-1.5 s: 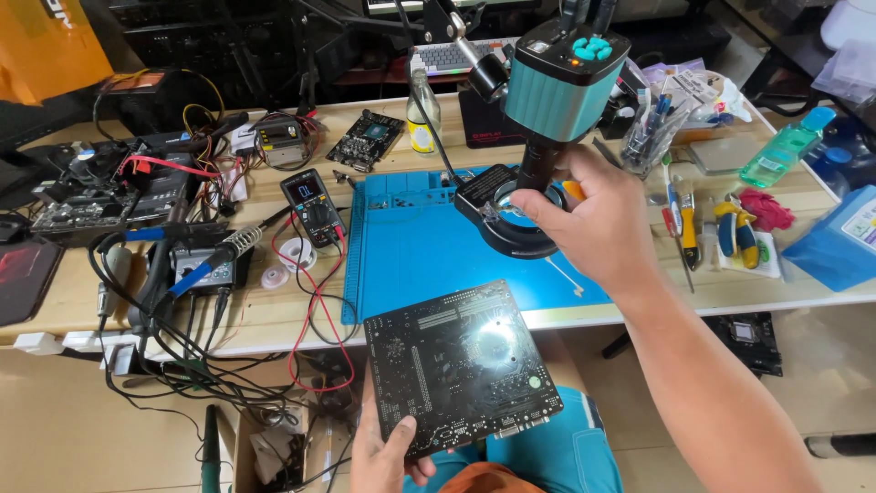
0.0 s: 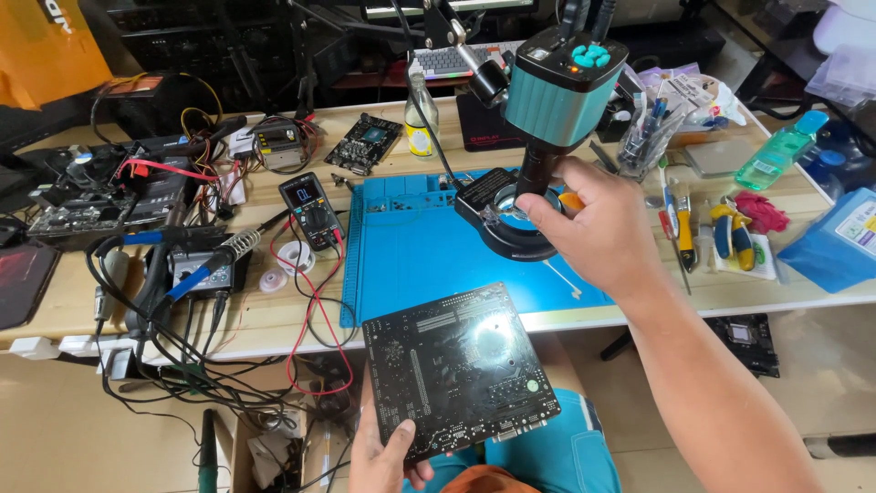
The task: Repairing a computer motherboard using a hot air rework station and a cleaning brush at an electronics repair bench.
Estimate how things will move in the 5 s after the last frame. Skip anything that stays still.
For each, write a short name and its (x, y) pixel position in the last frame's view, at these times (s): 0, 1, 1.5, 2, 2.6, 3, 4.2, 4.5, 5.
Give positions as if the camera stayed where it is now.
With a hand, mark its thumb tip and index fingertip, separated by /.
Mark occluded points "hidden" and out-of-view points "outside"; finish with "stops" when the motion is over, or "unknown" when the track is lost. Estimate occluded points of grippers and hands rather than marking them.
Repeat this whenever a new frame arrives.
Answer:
black computer motherboard: (460, 370) (458, 370) (457, 370) (456, 368) (456, 369) (454, 366) (449, 368) (456, 380) (493, 461)
small yellow-handled cleaning brush: (571, 201) (571, 201) (665, 241) (580, 311) (572, 322) (571, 312) (565, 293) (563, 325) (642, 411)
left hand: (406, 416)/(378, 369) (406, 416)/(378, 384) (406, 416)/(374, 399) (406, 414)/(370, 399) (406, 415)/(367, 398) (408, 420)/(388, 383) (410, 422)/(402, 407) (418, 451)/(403, 429) (355, 442)/(374, 427)
right hand: (524, 198)/(542, 194) (524, 200)/(544, 199) (646, 228)/(616, 214) (580, 297)/(562, 292) (547, 317)/(538, 310) (548, 311)/(543, 305) (547, 287)/(532, 282) (552, 324)/(537, 308) (609, 443)/(611, 403)

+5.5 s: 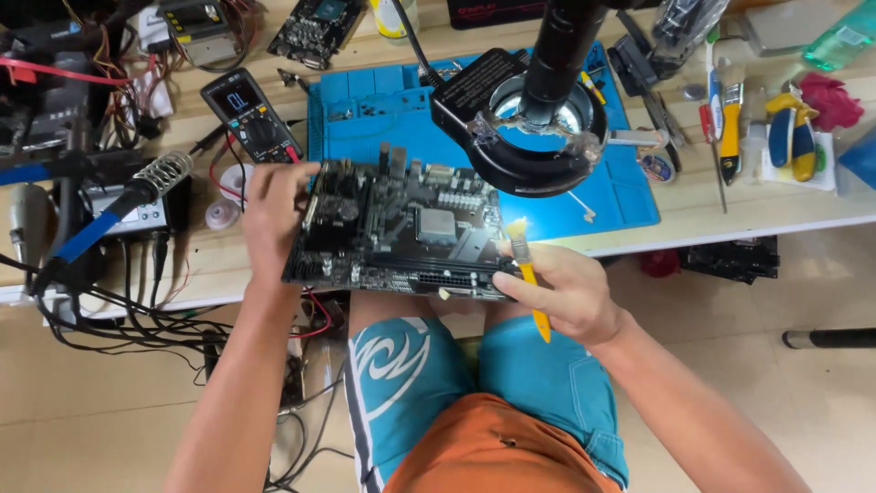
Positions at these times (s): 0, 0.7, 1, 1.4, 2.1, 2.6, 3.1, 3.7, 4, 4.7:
black computer motherboard: (400, 229) (422, 227) (417, 210) stops
small yellow-handled cleaning brush: (530, 281) (533, 276) (591, 275) (585, 269) (569, 273) (577, 272) (572, 275) (581, 271) (603, 282) (592, 294)
left hand: (328, 194)/(315, 166) (349, 213)/(337, 185) (348, 201)/(334, 167) stops
right hand: (527, 287)/(497, 280) (515, 280)/(498, 271) (574, 286)/(558, 252) (565, 263)/(561, 260) (551, 262)/(544, 265) (553, 262)/(546, 268) (553, 264)/(544, 269) (566, 264)/(559, 265) (597, 274)/(576, 279) (578, 281)/(553, 281)

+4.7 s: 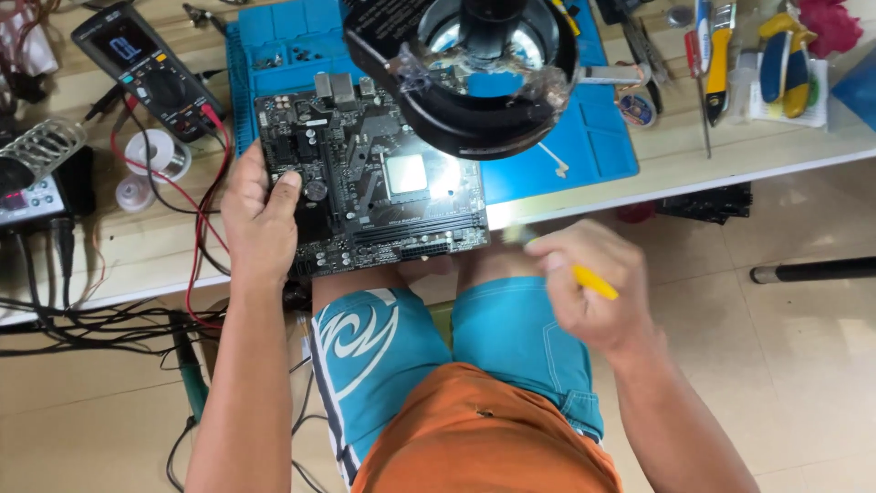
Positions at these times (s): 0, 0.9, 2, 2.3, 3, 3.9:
black computer motherboard: (372, 178) (375, 199) (364, 194) (364, 192) (368, 183) (377, 170)
small yellow-handled cleaning brush: (565, 264) (684, 108) (674, 95) stops
left hand: (290, 175)/(270, 131) (292, 186)/(278, 154) (290, 176)/(271, 153) (293, 176)/(277, 154) (284, 164)/(274, 145) (283, 164)/(266, 143)
right hand: (549, 254)/(522, 254) (642, 136)/(677, 96) (592, 212)/(640, 169) (587, 211)/(658, 168) (583, 224)/(625, 187) (693, 213)/(639, 184)

